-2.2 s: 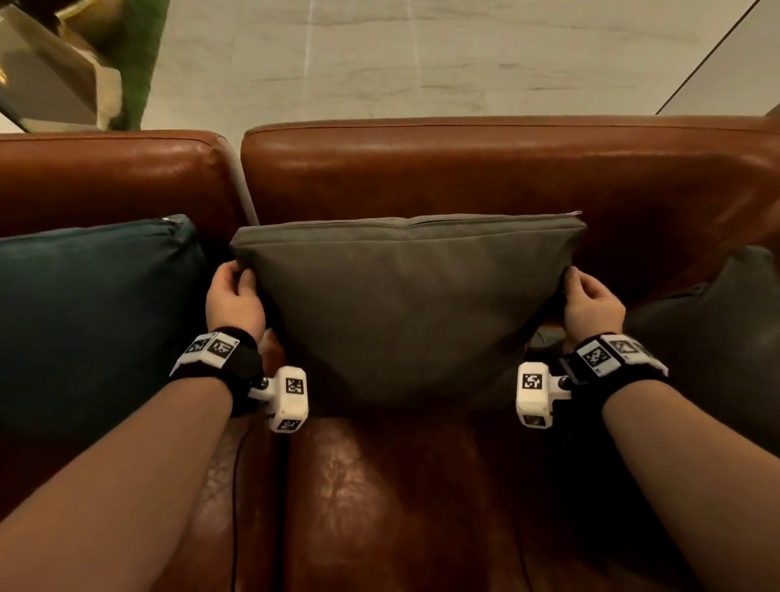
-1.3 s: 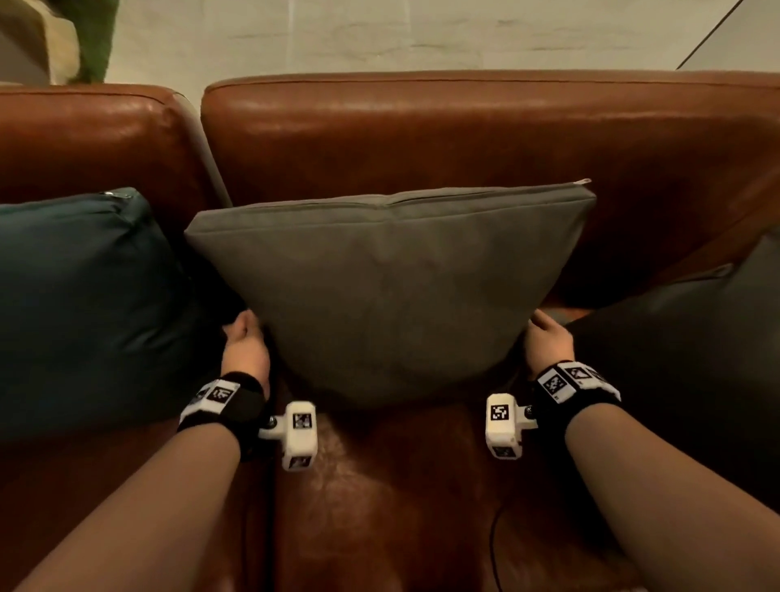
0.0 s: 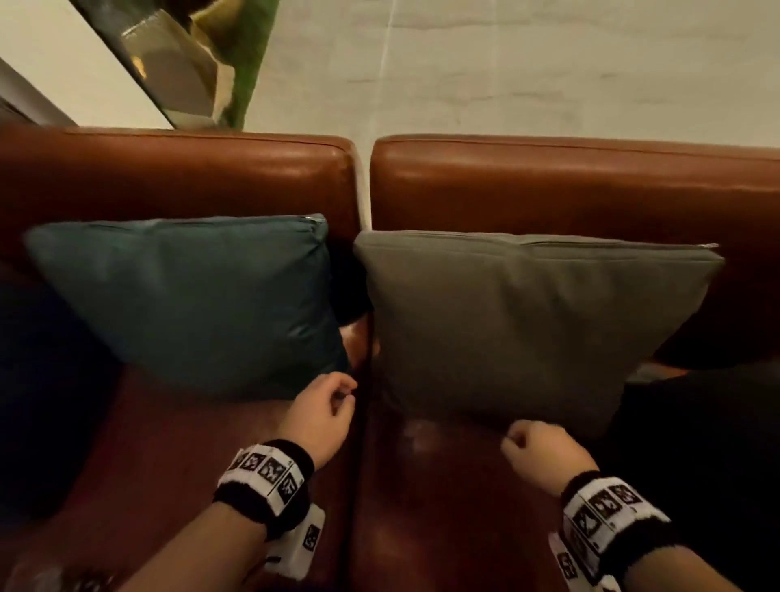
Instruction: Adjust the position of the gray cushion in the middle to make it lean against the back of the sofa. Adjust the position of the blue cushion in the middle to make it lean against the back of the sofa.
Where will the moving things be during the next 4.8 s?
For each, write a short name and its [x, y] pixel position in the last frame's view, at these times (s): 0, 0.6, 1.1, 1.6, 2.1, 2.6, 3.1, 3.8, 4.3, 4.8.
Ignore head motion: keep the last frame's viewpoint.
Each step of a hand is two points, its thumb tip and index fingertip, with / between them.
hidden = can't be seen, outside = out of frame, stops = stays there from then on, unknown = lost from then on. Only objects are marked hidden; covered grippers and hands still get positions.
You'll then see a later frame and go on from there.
blue cushion: [207, 303] [297, 302] [296, 306] [282, 309] [267, 322] [265, 317] [270, 311] stops
left hand: [353, 397]/[359, 387] [153, 272]/[158, 232] [130, 241]/[139, 211] [151, 240]/[157, 234] [89, 246]/[84, 236] [63, 238]/[55, 242] [56, 258]/[70, 248] [84, 269]/[89, 274] [96, 295]/[110, 289] [105, 305]/[122, 301]
right hand: [501, 441]/[508, 454] [147, 270]/[157, 230] [165, 242]/[187, 203] [158, 240]/[174, 224] [234, 239]/[273, 239] [288, 236]/[305, 229] [291, 264]/[321, 260] [320, 296]/[333, 294] [320, 327]/[332, 315] [337, 341]/[344, 329]

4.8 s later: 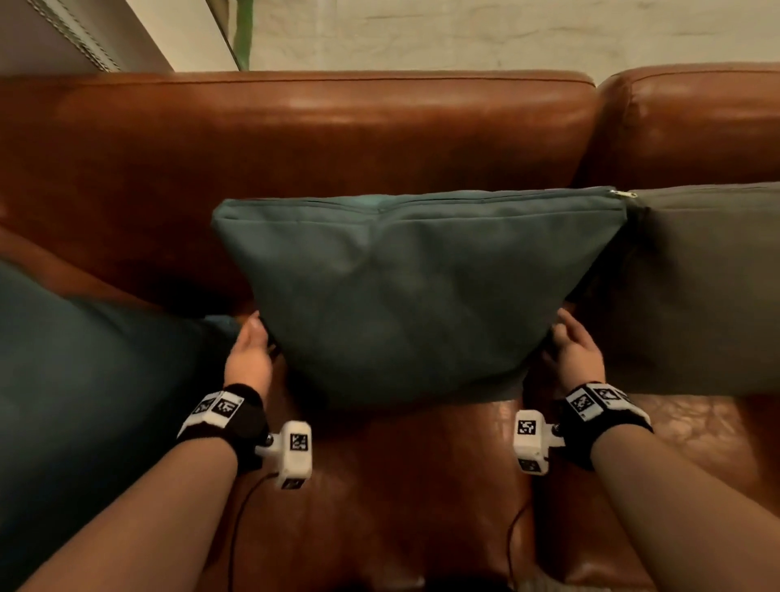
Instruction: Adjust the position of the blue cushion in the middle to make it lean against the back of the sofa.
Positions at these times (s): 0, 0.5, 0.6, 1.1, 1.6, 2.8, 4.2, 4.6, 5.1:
blue cushion: [414, 293] [414, 289] [415, 291] [413, 288] [408, 282] [416, 291] [409, 307] stops
left hand: [264, 314]/[274, 306] [274, 327]/[268, 320] [275, 345]/[273, 333] [296, 385]/[300, 374] [288, 376]/[295, 360] [315, 327]/[299, 302] [323, 218]/[311, 217] [270, 218]/[250, 227] [253, 228]/[235, 221]
right hand: [558, 323]/[555, 309] [546, 325]/[545, 321] [551, 336]/[540, 330] [524, 359]/[528, 348] [530, 357]/[532, 352] [509, 315]/[499, 280] [452, 212]/[455, 203] [508, 219]/[525, 233] [550, 214]/[560, 211]

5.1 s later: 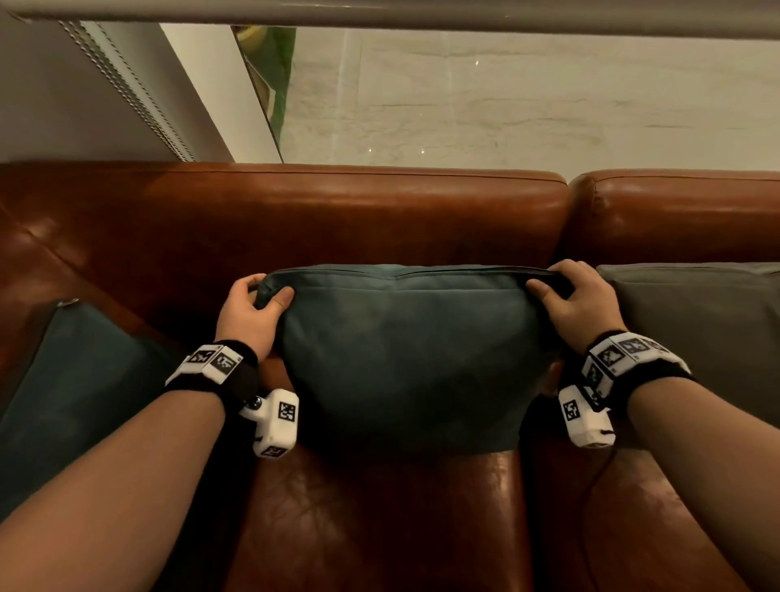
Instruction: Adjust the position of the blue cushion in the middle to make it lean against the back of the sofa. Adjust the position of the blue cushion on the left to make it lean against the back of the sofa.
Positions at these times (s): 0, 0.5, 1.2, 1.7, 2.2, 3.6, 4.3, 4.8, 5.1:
blue cushion: [412, 356] [420, 355] [420, 349] [420, 345] [420, 343] [422, 341] outside stops
blue cushion: [79, 397] [79, 397] [79, 397] [79, 397] [79, 397] [79, 397] [79, 397] outside outside
left hand: [289, 286]/[273, 278] [261, 290]/[267, 291] [275, 312]/[281, 312] [282, 333]/[279, 328] [295, 364]/[296, 357] [292, 415]/[296, 411] outside/[82, 585] outside outside
right hand: [532, 283]/[541, 281] [578, 294]/[575, 294] [565, 313]/[565, 310] [552, 330]/[557, 329] [542, 361]/[544, 357] [531, 402]/[533, 393] [322, 520]/[315, 533] outside [60, 349]/[73, 291]

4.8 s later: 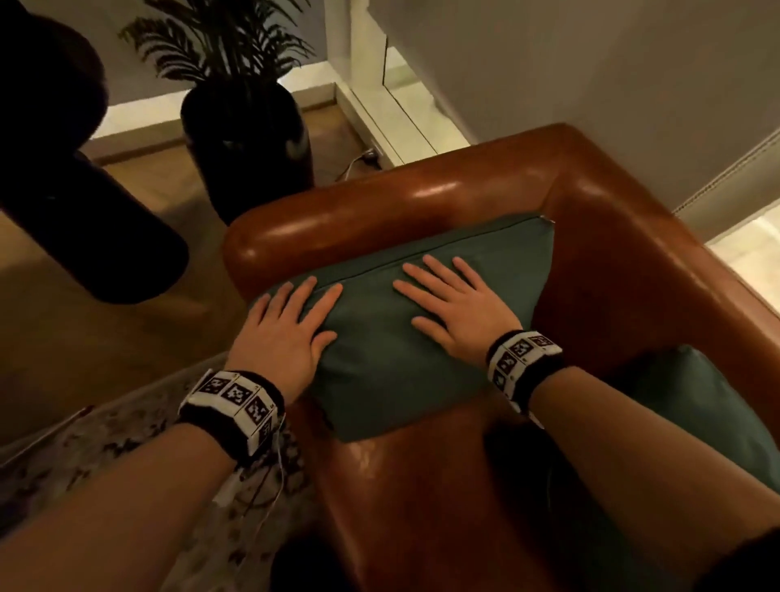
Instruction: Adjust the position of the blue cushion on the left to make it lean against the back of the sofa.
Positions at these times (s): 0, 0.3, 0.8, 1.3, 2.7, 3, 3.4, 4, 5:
blue cushion: [408, 327] [424, 325] [423, 337] [414, 328] [420, 346] [418, 342] stops
left hand: [332, 330]/[333, 288] [325, 325]/[269, 272] [312, 311]/[254, 299] [384, 349]/[362, 298] [305, 306]/[295, 308] [285, 299]/[279, 312] [271, 341]/[271, 341] [270, 341]/[282, 339] [323, 387]/[312, 372]
right hand: [417, 318]/[402, 279] [542, 250]/[570, 229] [512, 248]/[516, 260] [405, 326]/[392, 284] [514, 236]/[513, 233] [533, 255]/[525, 263] [520, 268]/[515, 266] [528, 239]/[526, 235] [523, 296]/[521, 309]

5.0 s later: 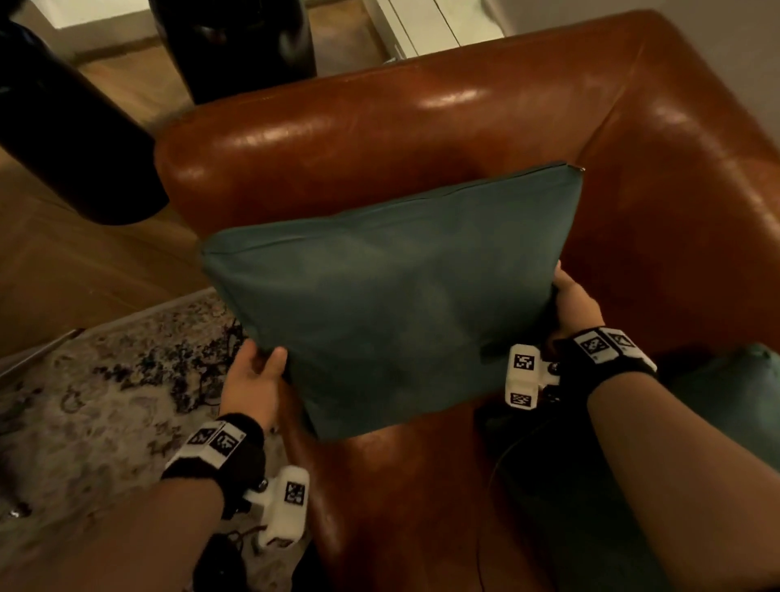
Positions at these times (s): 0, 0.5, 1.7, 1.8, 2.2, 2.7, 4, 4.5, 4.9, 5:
blue cushion: [402, 299] [399, 297] [399, 285] [401, 288] [401, 279] [402, 302] [402, 312] [395, 308] [400, 309] [393, 308]
left hand: [282, 346]/[274, 327] [284, 372]/[279, 357] [299, 393]/[291, 403] [308, 410]/[301, 412] [294, 409]/[305, 401] [240, 372]/[236, 359] [308, 239]/[274, 233] [233, 252]/[211, 261] [232, 303]/[232, 284] [226, 292]/[228, 279]
right hand: [547, 255]/[541, 271] [560, 307]/[556, 310] unknown

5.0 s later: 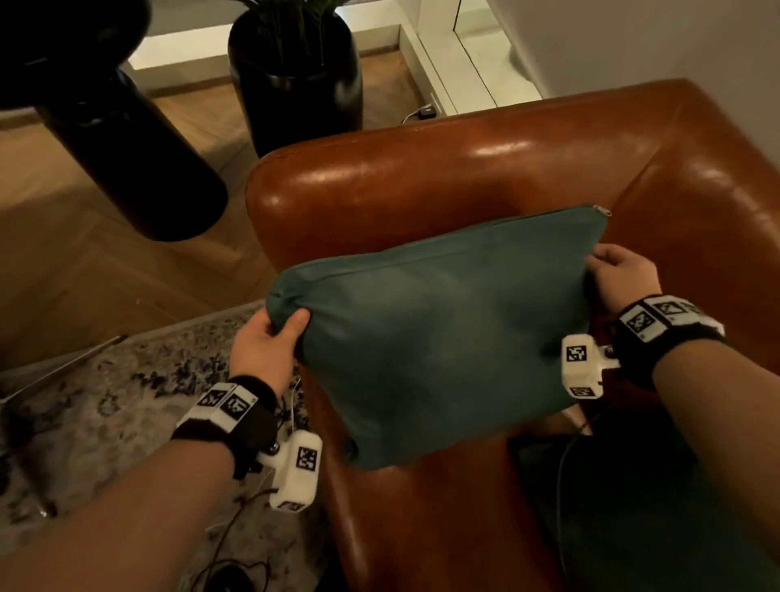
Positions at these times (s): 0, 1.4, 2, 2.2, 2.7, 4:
left hand: [301, 307]/[300, 295] [323, 360]/[310, 339] [326, 384]/[325, 369] [340, 402]/[334, 392] [346, 388]/[333, 393] [347, 431]/[329, 434]
right hand: [579, 257]/[575, 251] [595, 283]/[587, 283] [597, 316]/[573, 313] [567, 344]/[555, 334] [574, 335]/[569, 330] [580, 372]/[579, 369]

